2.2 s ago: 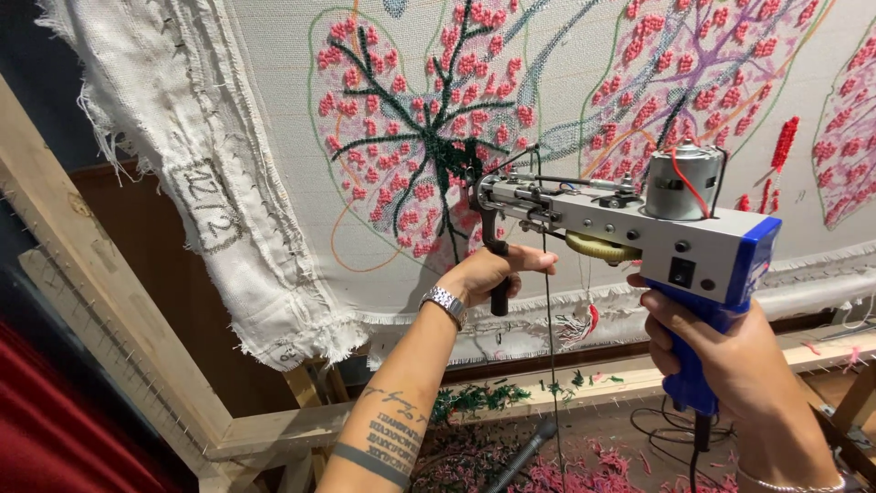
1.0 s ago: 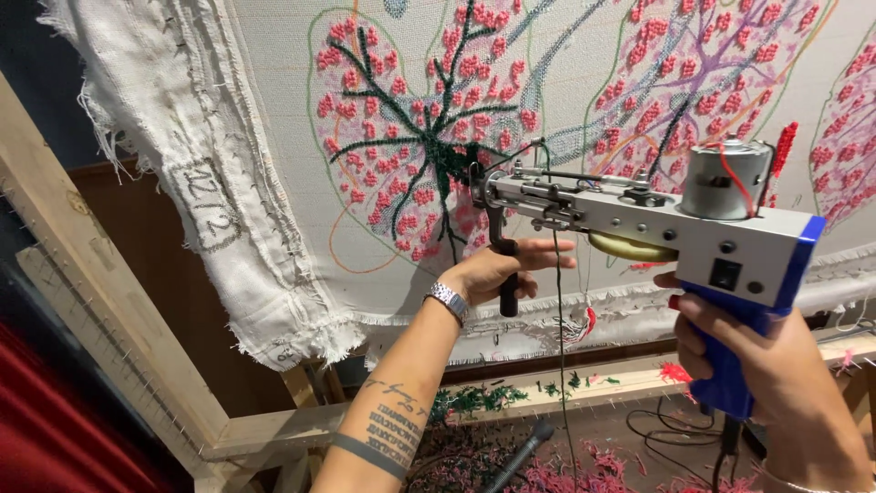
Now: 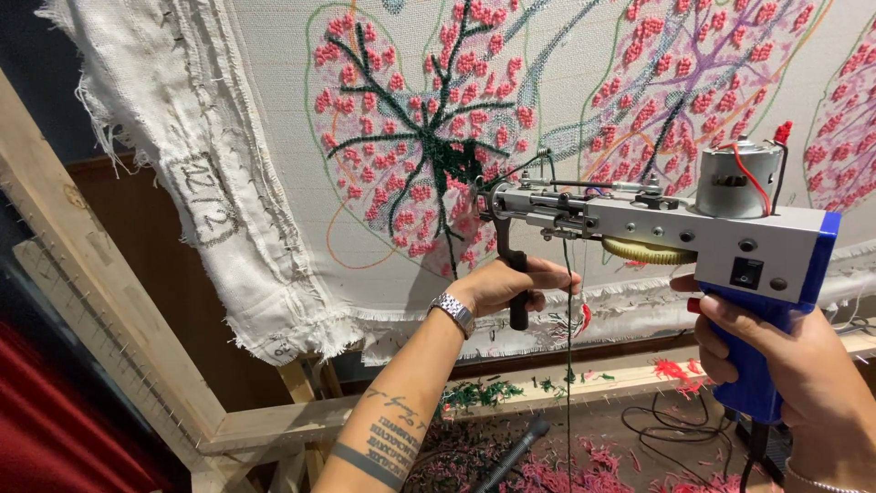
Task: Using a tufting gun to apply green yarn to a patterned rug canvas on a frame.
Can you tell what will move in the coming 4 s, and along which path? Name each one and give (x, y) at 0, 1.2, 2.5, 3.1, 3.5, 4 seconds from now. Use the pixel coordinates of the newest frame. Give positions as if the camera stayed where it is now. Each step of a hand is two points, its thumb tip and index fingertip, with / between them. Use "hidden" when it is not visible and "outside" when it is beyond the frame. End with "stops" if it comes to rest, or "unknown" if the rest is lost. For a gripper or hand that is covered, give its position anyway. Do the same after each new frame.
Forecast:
silver and blue tufting gun: (695, 233) (607, 256) (693, 238) (708, 237) (694, 238) (687, 239)
left hand: (564, 280)/(575, 283) (527, 250)/(530, 251) (555, 252)/(573, 259) (562, 274)/(583, 278) stops
right hand: (711, 304)/(691, 294) (593, 320)/(598, 336) (698, 313)/(683, 294) (720, 309)/(695, 293) (710, 310)/(687, 299) (697, 309)/(687, 303)

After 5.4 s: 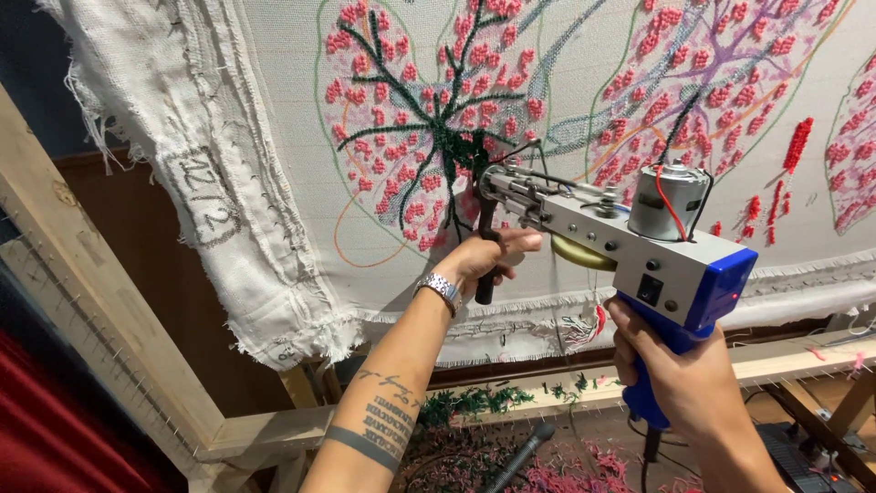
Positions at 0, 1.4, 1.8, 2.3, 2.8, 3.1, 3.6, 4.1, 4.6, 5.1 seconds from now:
silver and blue tufting gun: (630, 249) (751, 226) (718, 235) (691, 238) (609, 267) (594, 275) (610, 272) (631, 258) (731, 236) (744, 228)
left hand: (539, 239)/(539, 238) (585, 267)/(591, 274) (572, 278)/(591, 276) (567, 273)/(584, 272) (533, 253)/(531, 255) (518, 251)/(509, 249) (522, 244)/(519, 247) (496, 253)/(519, 230) (563, 256)/(581, 255) (561, 249)/(569, 241)
right hand: (619, 316)/(619, 317) (758, 303)/(732, 291) (733, 311)/(702, 290) (700, 312)/(686, 296) (597, 350)/(585, 332) (576, 356)/(568, 338) (581, 336)/(587, 352) (611, 330)/(615, 333) (738, 318)/(705, 300) (756, 309)/(737, 298)

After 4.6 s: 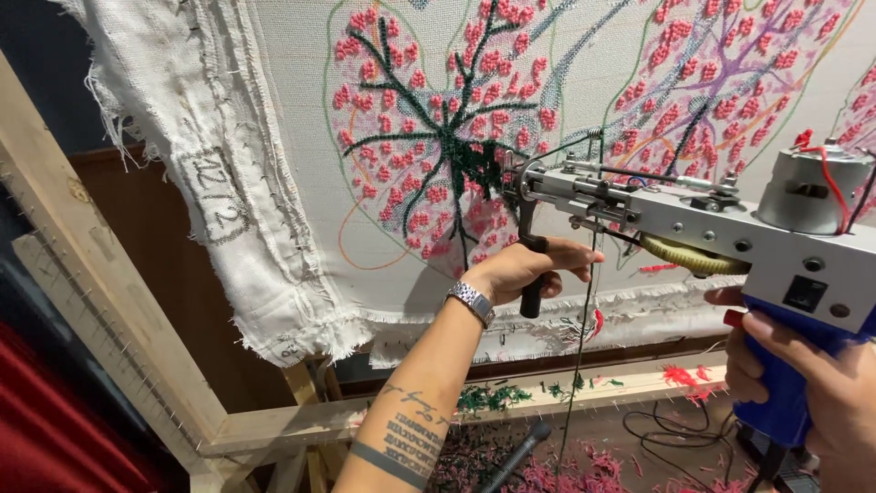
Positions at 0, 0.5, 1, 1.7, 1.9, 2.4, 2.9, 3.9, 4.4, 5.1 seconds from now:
silver and blue tufting gun: (749, 244) (761, 236) (805, 226) (799, 227) (793, 227) (783, 230) (772, 234) (735, 267) (621, 295) (537, 299)
left hand: (579, 260)/(597, 259) (577, 253)/(585, 245) (484, 207)/(481, 194) (480, 200)/(472, 188) (474, 194)/(471, 186) (484, 193)/(480, 187) (485, 197)/(470, 183) (541, 294)/(548, 280) (471, 301)/(489, 309) (419, 312)/(431, 317)
right hand: (755, 325)/(721, 307) (774, 316)/(754, 305) (816, 313)/(764, 293) (799, 313)/(749, 287) (797, 314)/(748, 287) (790, 312)/(747, 296) (780, 317)/(752, 308) (757, 336)/(723, 323) (751, 296)/(635, 270) (507, 200)/(509, 192)

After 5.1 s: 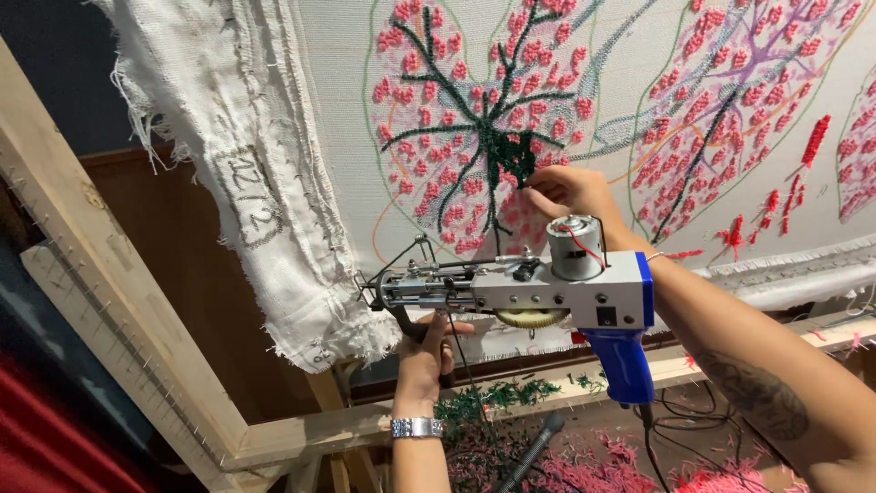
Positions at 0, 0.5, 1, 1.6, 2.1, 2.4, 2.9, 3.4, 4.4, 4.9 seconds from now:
silver and blue tufting gun: (561, 294) (565, 292) (580, 300) (586, 297) (599, 291) (601, 282) (596, 252) (650, 242) (580, 275) (581, 263)
left hand: (439, 313)/(450, 317) (439, 310)/(450, 314) (446, 311)/(456, 314) (449, 311)/(460, 310) (460, 307)/(470, 307) (462, 303)/(472, 298) (462, 293)/(481, 297) (501, 279)/(517, 281) (439, 292)/(447, 297) (449, 292)/(459, 295)
right hand: (527, 193)/(529, 185) (526, 191)/(531, 191) (511, 198)/(517, 184) (539, 188)/(542, 178) (525, 208)/(521, 190) (523, 224)/(514, 184) (583, 218)/(566, 181) (757, 258)/(663, 271) (527, 177)/(521, 164) (524, 170)/(526, 156)

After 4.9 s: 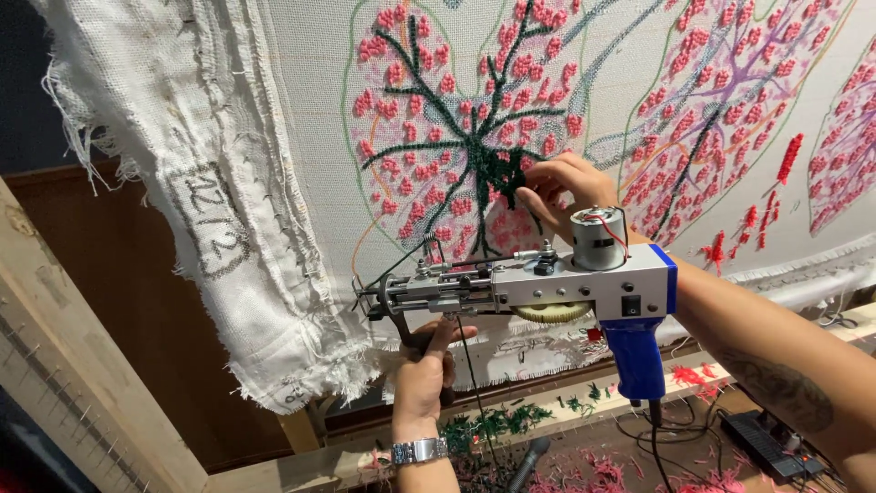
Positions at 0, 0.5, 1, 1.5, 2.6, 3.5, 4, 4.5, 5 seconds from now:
silver and blue tufting gun: (583, 286) (594, 286) (591, 287) (597, 275) (694, 289) (765, 280) (760, 287) (753, 286) (694, 297)
left hand: (446, 320)/(455, 322) (450, 317)/(458, 317) (452, 320)/(460, 322) (457, 314)/(471, 317) (562, 335)/(561, 339) (555, 307)/(556, 304) (556, 312)/(558, 306) (552, 311)/(554, 304) (531, 297)/(538, 303)
right hand: (526, 191)/(528, 177) (550, 173)/(551, 170) (527, 191)/(529, 175) (597, 231)/(584, 214) (711, 333)/(685, 340) (770, 329)/(740, 337) (765, 336)/(740, 345) (758, 335)/(734, 343) (705, 363)/(701, 361)

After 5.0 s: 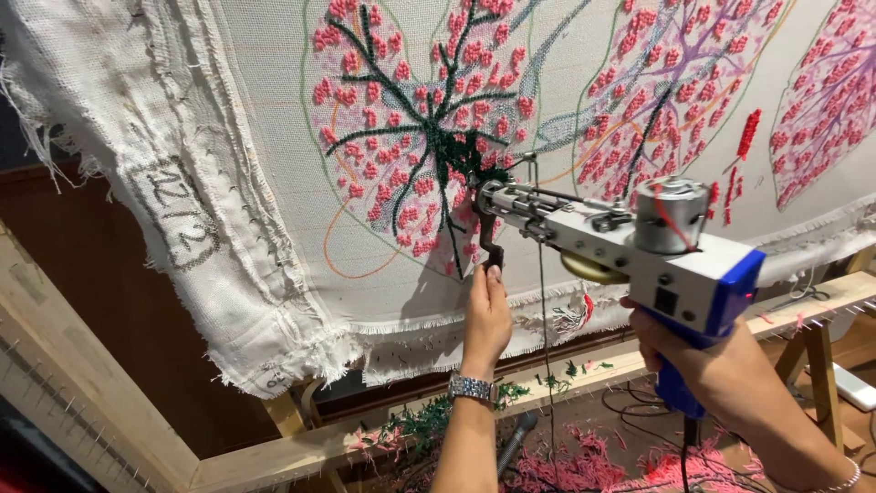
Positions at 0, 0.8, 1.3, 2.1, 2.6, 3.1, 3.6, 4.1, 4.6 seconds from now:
silver and blue tufting gun: (638, 260) (619, 259) (626, 259) (681, 250) (720, 240) (733, 238) (715, 239) (697, 246) (648, 264)
left hand: (495, 270)/(504, 275) (473, 243)/(458, 265) (472, 241)/(458, 262) (542, 252)/(552, 241) (569, 256)/(572, 232) (581, 283)/(577, 286) (566, 281)/(583, 274) (570, 278)/(576, 282) (538, 251)/(534, 249)
right hand: (637, 318)/(639, 317) (606, 310)/(614, 333) (608, 308)/(615, 327) (689, 304)/(693, 315) (727, 298)/(702, 295) (741, 295)/(709, 288) (731, 299)/(710, 298) (712, 304)/(714, 312) (650, 318)/(652, 328)

